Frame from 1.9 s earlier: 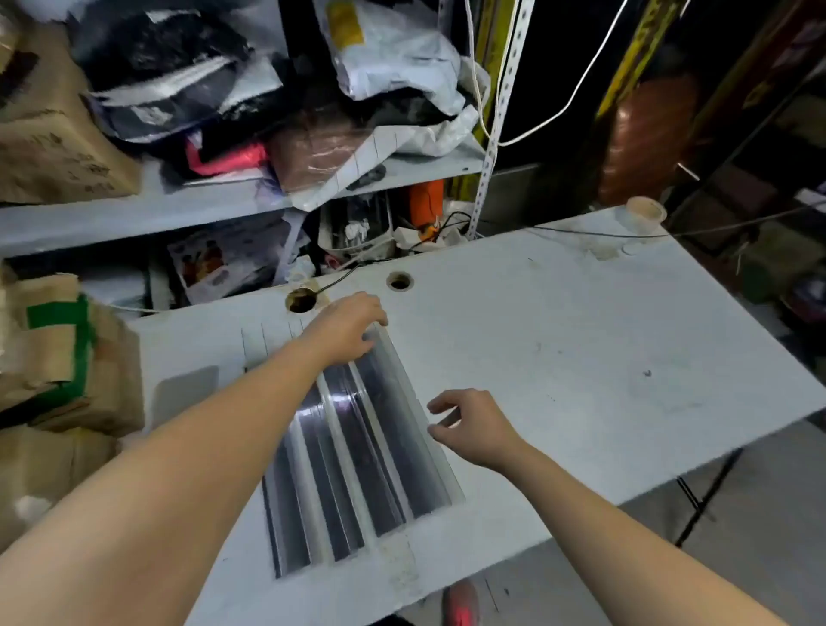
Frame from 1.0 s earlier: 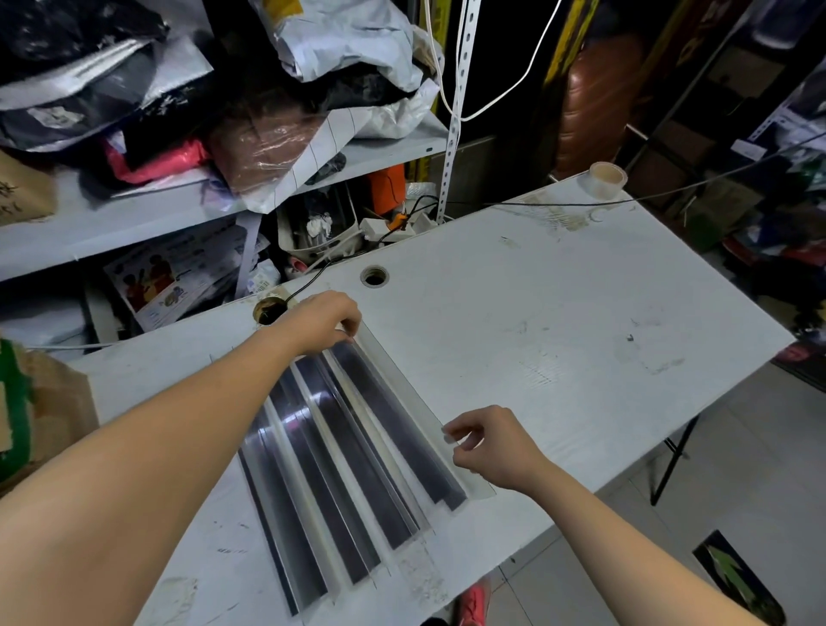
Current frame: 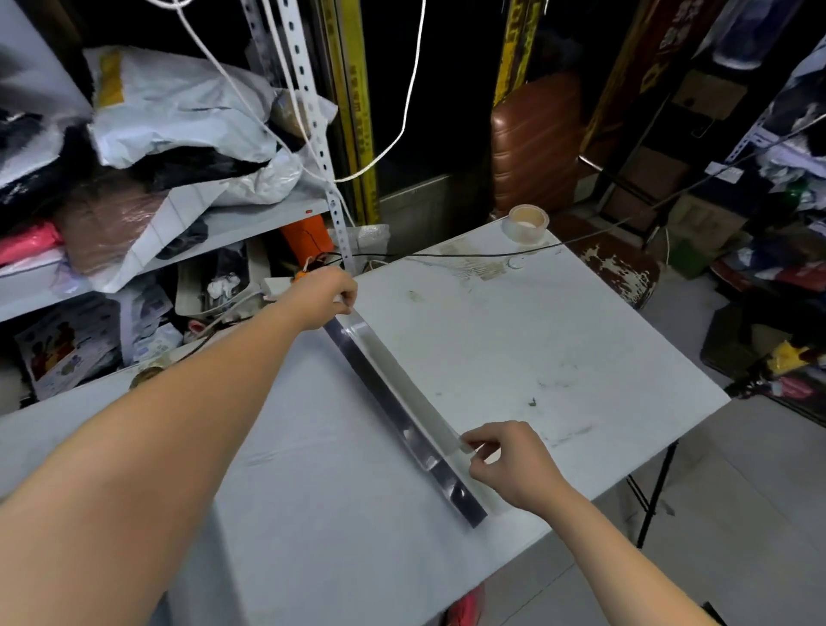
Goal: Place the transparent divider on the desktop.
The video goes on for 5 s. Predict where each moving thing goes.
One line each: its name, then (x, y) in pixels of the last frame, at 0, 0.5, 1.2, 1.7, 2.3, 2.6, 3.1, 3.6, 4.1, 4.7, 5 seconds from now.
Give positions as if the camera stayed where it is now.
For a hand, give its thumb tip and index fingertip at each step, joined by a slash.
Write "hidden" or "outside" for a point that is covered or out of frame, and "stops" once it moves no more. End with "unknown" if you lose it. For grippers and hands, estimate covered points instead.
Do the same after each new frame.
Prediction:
transparent divider with dark strip: (413, 407) (510, 361) (527, 359) (527, 351) stops
transparent divider with dark strip: (188, 555) (188, 555) (188, 555) (188, 555) (188, 555) (188, 555) (188, 555) (189, 554) (197, 536) (255, 504) (313, 477)
left hand: (350, 309)/(351, 308) (461, 260)/(463, 260) (485, 268)/(491, 266) (484, 261)/(488, 240) (300, 302)/(286, 292) (185, 366)/(168, 340) (94, 475)/(98, 435) (135, 468)/(141, 458) (143, 452)/(140, 450) (206, 401)/(205, 395) (273, 372)/(270, 361)
right hand: (486, 458)/(466, 450) (586, 403)/(567, 393) (604, 405)/(592, 396) (591, 388)/(585, 366) (428, 313)/(425, 271) (339, 342)/(335, 293) (216, 482)/(226, 429) (186, 576)/(194, 537) (215, 605)/(216, 554) (297, 582)/(265, 557) (369, 542)/(323, 535)

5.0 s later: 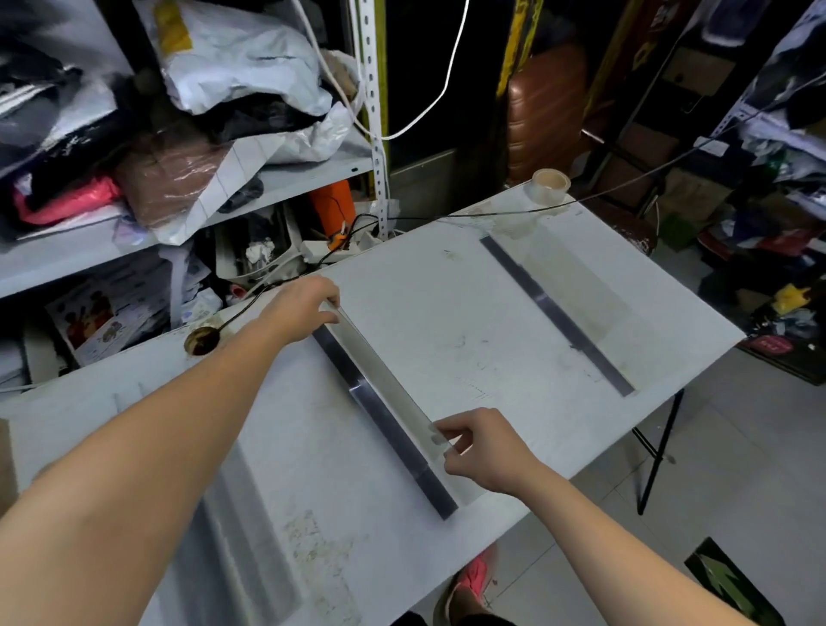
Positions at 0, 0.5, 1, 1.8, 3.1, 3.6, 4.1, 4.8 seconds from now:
transparent divider with dark strip: (390, 410) (492, 363) (493, 349) (478, 347) stops
transparent divider with dark strip: (252, 529) (252, 529) (252, 529) (252, 529) (252, 529) (252, 529) (237, 512) (246, 501)
left hand: (340, 318)/(337, 308) (442, 273)/(439, 267) (448, 264)/(447, 257) (423, 258)/(421, 236) (122, 469)/(111, 427) (166, 447)/(166, 424) (183, 436)/(193, 421) (190, 420)/(193, 418)
right hand: (463, 454)/(428, 444) (569, 404)/(543, 392) (565, 394)/(539, 373) (527, 371)/(523, 338) (244, 475)/(241, 416) (239, 528)/(247, 476) (243, 552)/(240, 509) (282, 559)/(266, 526)

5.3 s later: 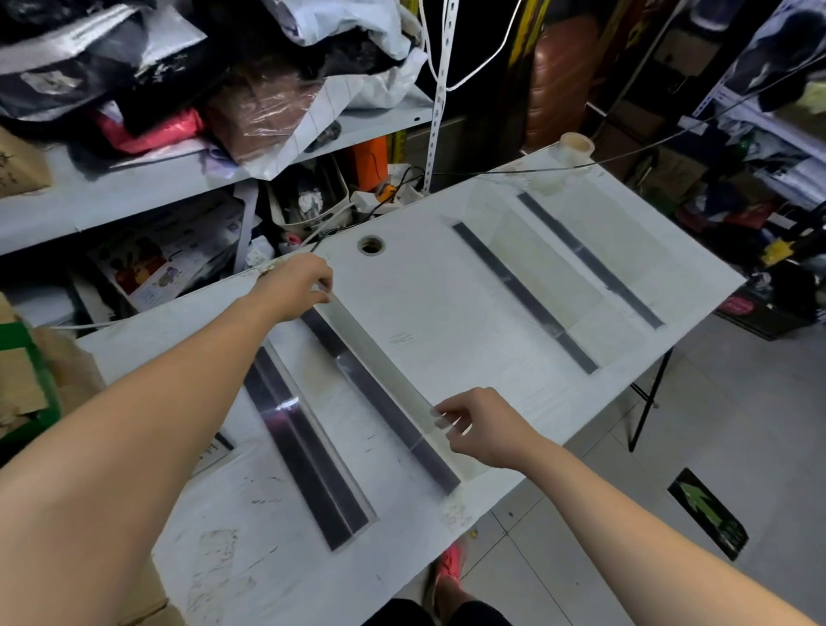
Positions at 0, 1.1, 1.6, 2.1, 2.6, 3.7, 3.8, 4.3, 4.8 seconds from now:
transparent divider with dark strip: (387, 390) (471, 338) (458, 335) stops
transparent divider with dark strip: (303, 445) (303, 445) (303, 445) (303, 445) (303, 445) (310, 433) (313, 429) (350, 409) (380, 408)
left hand: (327, 299)/(325, 295) (420, 255)/(421, 248) (421, 255)/(428, 237) (346, 279)/(331, 258) (237, 371)/(238, 340) (240, 356)/(238, 353) (242, 348)/(239, 344) (274, 300)/(271, 298) (317, 298)/(317, 293)
right hand: (463, 434)/(435, 416) (539, 387)/(515, 367) (520, 377)/(510, 352) (466, 306)/(456, 271) (350, 341)/(332, 304) (346, 440)/(318, 409) (354, 438)/(325, 408) (410, 435)/(375, 414) (431, 446)/(400, 415)

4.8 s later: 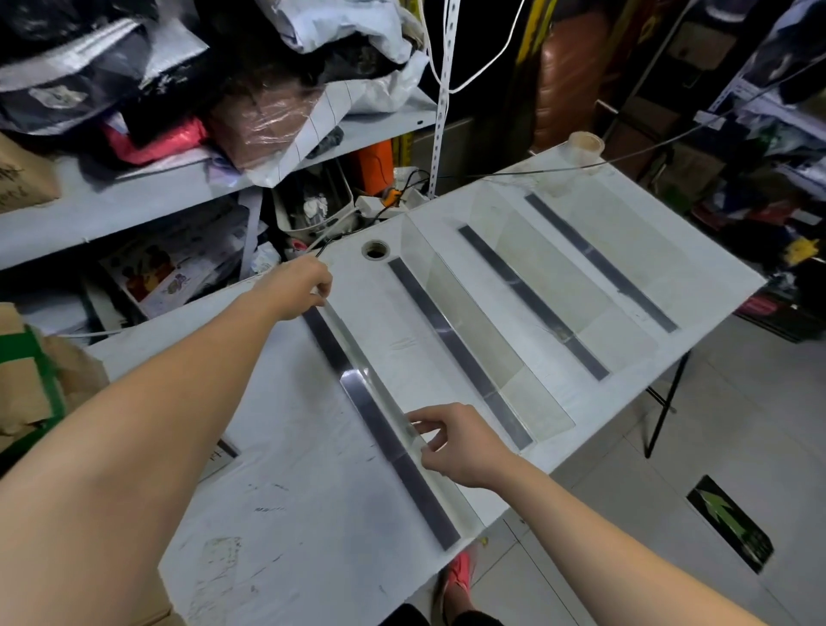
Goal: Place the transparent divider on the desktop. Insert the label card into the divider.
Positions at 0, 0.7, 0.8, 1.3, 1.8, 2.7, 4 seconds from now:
label card reading 异常件: (217, 459) (217, 459) (217, 459) (217, 459) (217, 459) (212, 455) (256, 357)
left hand: (320, 305)/(320, 299) (305, 304)/(310, 286) (300, 301)/(305, 280) (204, 372)/(192, 342) (154, 473)/(149, 432) (171, 487)/(160, 449) (181, 431)/(171, 407)
right hand: (434, 456)/(402, 424) (403, 449)/(388, 411) (394, 444)/(388, 399) (313, 387)/(299, 344) (234, 426)/(205, 397) (212, 429)/(203, 434) (272, 344)/(261, 331)

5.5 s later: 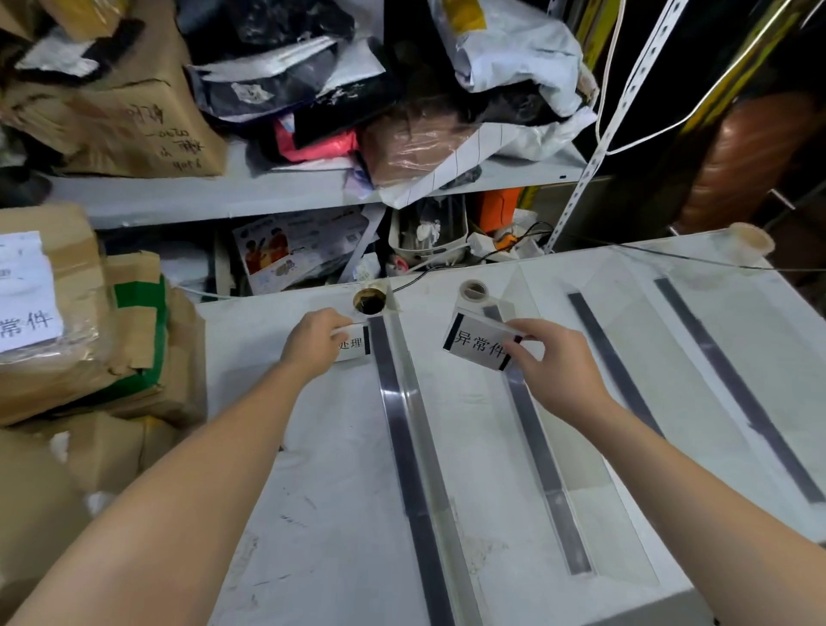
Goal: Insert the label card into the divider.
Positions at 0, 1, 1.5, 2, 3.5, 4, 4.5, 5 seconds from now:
label card reading 异常件: (481, 342) (574, 319) (759, 296) (742, 290) (672, 312) stops
left hand: (341, 336)/(346, 326) (442, 297)/(423, 286) (627, 292)/(599, 273) (627, 273)/(602, 253) (633, 318)/(590, 298) (553, 331)/(509, 308) (295, 418)/(264, 378) (231, 471)/(216, 423)
right hand: (512, 342)/(510, 324) (612, 315)/(603, 299) (792, 287)/(774, 269) (770, 288)/(759, 274) (685, 289)/(675, 264) (649, 277)/(633, 236) (425, 358)/(414, 315) (278, 440)/(262, 408)

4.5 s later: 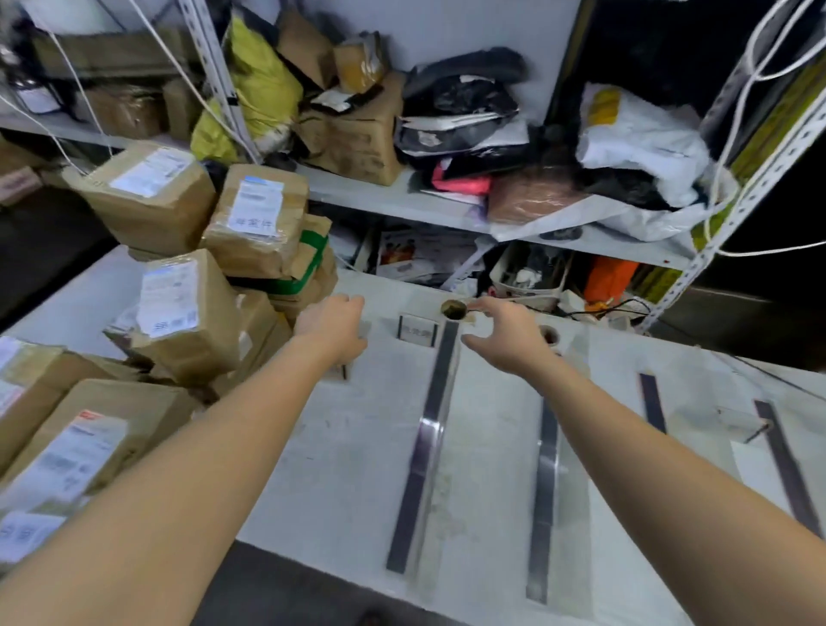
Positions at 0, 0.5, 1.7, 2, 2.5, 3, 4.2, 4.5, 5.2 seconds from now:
label card reading 已完成: (339, 369) (339, 369) (340, 362) (340, 326) (408, 307) (595, 319) (666, 375) (650, 374) (623, 372)
label card reading 处理中: hidden hidden (338, 348) (337, 310) (399, 287) (534, 293) (531, 353) (519, 352) (519, 354)
left hand: (364, 336)/(357, 306) (312, 365)/(317, 333) (327, 354)/(325, 355) (324, 316)/(323, 314) (394, 299)/(386, 290) (510, 298)/(513, 288) (512, 340)/(517, 337) (499, 342)/(509, 342) (516, 344)/(516, 336)
right hand: (464, 336)/(471, 306) (347, 360)/(347, 338) (358, 356)/(360, 354) (361, 318)/(362, 314) (434, 301)/(438, 282) (619, 314)/(618, 303) (688, 370)/(688, 371) (671, 372)/(672, 369) (647, 370)/(639, 366)

